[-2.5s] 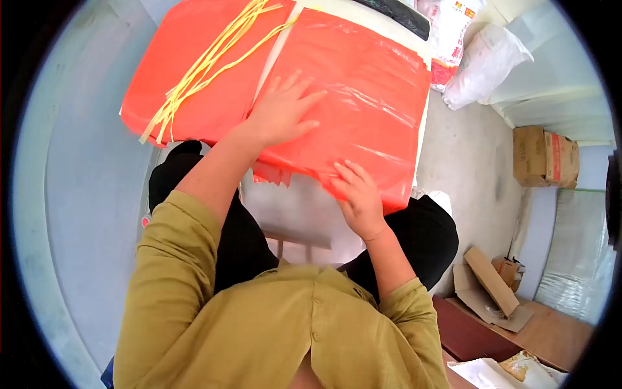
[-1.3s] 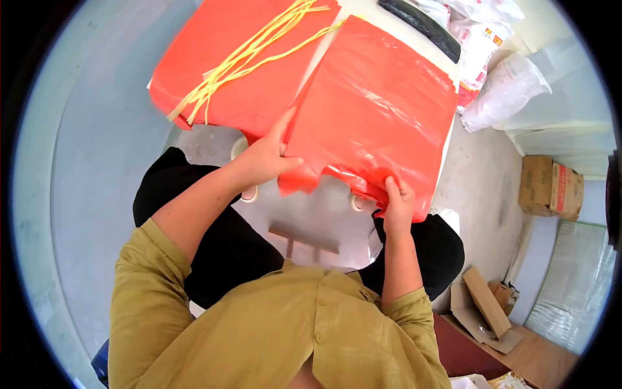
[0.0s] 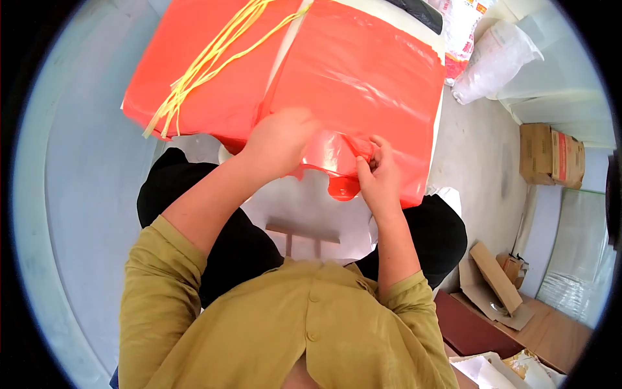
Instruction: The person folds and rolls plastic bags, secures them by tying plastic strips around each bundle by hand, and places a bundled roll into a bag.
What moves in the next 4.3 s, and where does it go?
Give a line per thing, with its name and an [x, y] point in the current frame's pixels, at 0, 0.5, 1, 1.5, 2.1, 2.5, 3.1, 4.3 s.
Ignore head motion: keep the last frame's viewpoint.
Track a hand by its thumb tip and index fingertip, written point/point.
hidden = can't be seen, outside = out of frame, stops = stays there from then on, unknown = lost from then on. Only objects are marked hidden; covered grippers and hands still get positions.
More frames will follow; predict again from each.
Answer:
red plastic bag: [355, 97] [358, 100] [366, 102] [368, 103] [364, 107] [365, 100] [363, 99] [365, 91]
left hand: [306, 142]/[314, 128] [323, 177]/[352, 156] [342, 175]/[357, 160] [350, 160]/[350, 143] [335, 171]/[358, 165] [335, 172]/[342, 166] [342, 178]/[345, 171] [331, 155]/[349, 139]
right hand: [362, 159]/[371, 142] [367, 187]/[369, 173] [365, 190]/[371, 185] [435, 172]/[440, 162] [414, 217]/[428, 197] [390, 145]/[382, 134] [366, 147]/[370, 127] [372, 166]/[365, 144]

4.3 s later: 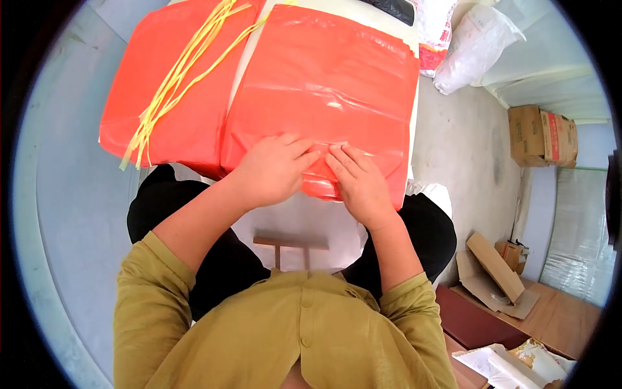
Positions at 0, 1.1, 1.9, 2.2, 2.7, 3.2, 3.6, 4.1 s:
red plastic bag: [326, 99] [328, 85] [337, 80] [339, 89] [341, 86] [344, 84] [341, 76] [340, 87]
left hand: [295, 171]/[313, 152] [260, 127]/[258, 115] [242, 134]/[260, 116] [255, 103]/[255, 99] [265, 93]/[260, 76] [279, 137]/[302, 103] [267, 123]/[285, 97] [283, 95]/[289, 68]
right hand: [342, 176]/[331, 155] [377, 154]/[380, 134] [403, 166]/[396, 148] [411, 143]/[411, 141] [400, 128]/[408, 125] [368, 158]/[369, 126] [383, 156]/[375, 125] [394, 115]/[399, 98]

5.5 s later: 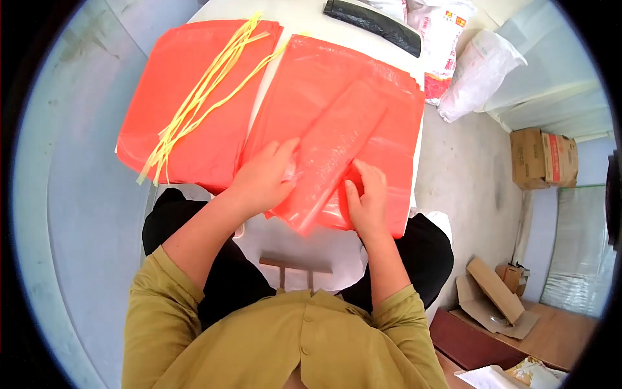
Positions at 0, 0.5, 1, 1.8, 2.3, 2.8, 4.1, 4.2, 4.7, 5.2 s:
red plastic bag: [332, 156] [336, 148] [340, 146] [325, 153] [336, 159] [311, 162] [335, 157] stops
yellow plastic strip: [222, 101] [222, 101] [222, 101] [222, 101] [255, 98] [282, 122] [307, 140] [308, 141] [295, 133] [282, 126]
yellow plastic strip: hidden hidden hidden hidden [203, 97] [239, 117] [299, 130] [299, 131] [288, 135] [257, 128]
left hand: [292, 184]/[294, 144] [314, 185]/[327, 152] [315, 186]/[327, 152] [280, 159]/[280, 147] [233, 143]/[232, 137] [298, 161]/[302, 157] [282, 132]/[283, 117] [283, 130]/[285, 118] [256, 128]/[256, 124] [261, 126]/[259, 124]
right hand: [349, 182]/[356, 162] [322, 161]/[326, 135] [346, 106]/[358, 85] [320, 169]/[358, 127] [329, 163]/[355, 139] [325, 157]/[319, 155] [378, 171]/[379, 172] [378, 172]/[379, 172] [353, 159]/[355, 149] [282, 138]/[283, 125]

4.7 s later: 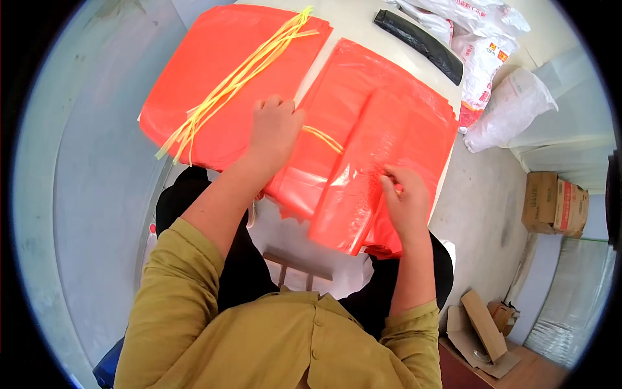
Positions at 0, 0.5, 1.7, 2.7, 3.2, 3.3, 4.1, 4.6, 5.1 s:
yellow plastic strip: [328, 139] [319, 130] [359, 137] [355, 147] [326, 142] [325, 137] [340, 151] stops
yellow plastic strip: [330, 145] [305, 134] [365, 168] [365, 168] [337, 173] [338, 169] [365, 177] [416, 190] [433, 190]
left hand: [291, 127]/[293, 123] [299, 127]/[297, 124] [354, 135]/[359, 138] [329, 163]/[325, 157] [339, 140]/[340, 150] [335, 134]/[340, 145] [346, 143]/[343, 147] [355, 142]/[354, 143] [357, 140]/[358, 145]
right hand: [384, 179]/[388, 169] [318, 143]/[321, 130] [361, 143]/[359, 134] [359, 147]/[355, 141] [400, 186]/[404, 179] [402, 187]/[406, 183] [411, 190]/[410, 195] [442, 201]/[443, 206] [409, 182]/[412, 178]

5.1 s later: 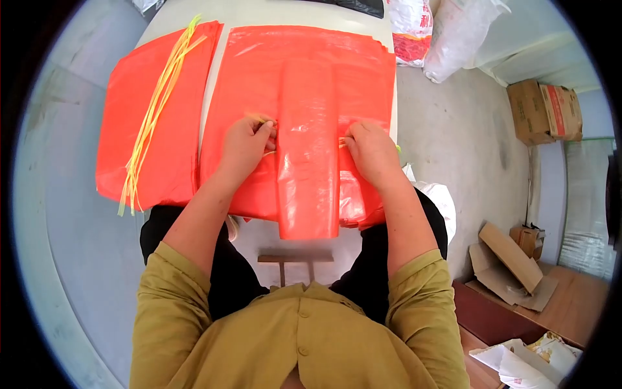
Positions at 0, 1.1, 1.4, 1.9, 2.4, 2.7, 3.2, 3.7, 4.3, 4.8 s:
yellow plastic strip: [273, 131] [345, 142] [344, 142] [306, 126] [269, 127] [270, 150] [275, 157] [302, 132] [305, 139] [304, 130]
left hand: [270, 122]/[276, 125] [272, 125]/[273, 132] [267, 121]/[273, 127] [235, 102]/[246, 104] [245, 126]/[237, 136] [227, 142]/[222, 153] [284, 149]/[287, 136] [290, 136]/[285, 136] [294, 143]/[294, 143] [287, 131]/[288, 128]
right hand: [348, 140]/[350, 134] [455, 178]/[455, 176] [409, 151]/[408, 139] [392, 128]/[397, 134] [358, 115]/[340, 137] [347, 135]/[345, 143] [283, 154]/[281, 143] [303, 140]/[304, 130] [314, 142]/[307, 130] [315, 134]/[313, 127]

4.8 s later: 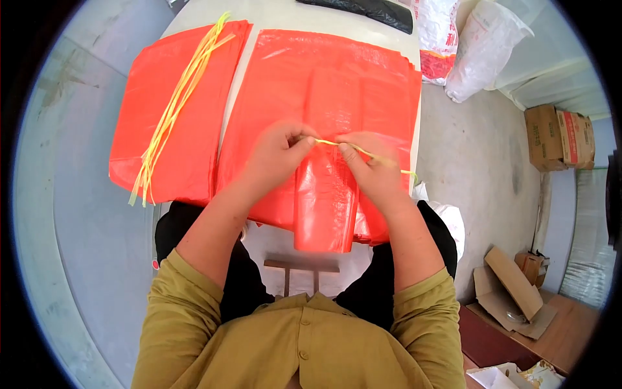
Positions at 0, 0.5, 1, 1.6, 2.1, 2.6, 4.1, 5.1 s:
left hand: [311, 141]/[312, 139] [301, 143]/[298, 140] [306, 149]/[307, 146] [291, 137]/[283, 136] [302, 123]/[308, 133] [302, 127]/[306, 135] [313, 127]/[321, 117] [330, 147]/[327, 153]
right hand: [340, 148]/[338, 141] [359, 152]/[361, 160] [343, 150]/[345, 150] [345, 150]/[349, 152] [347, 154]/[356, 160] [355, 149]/[359, 156] [333, 140]/[335, 145] [338, 146]/[335, 140]

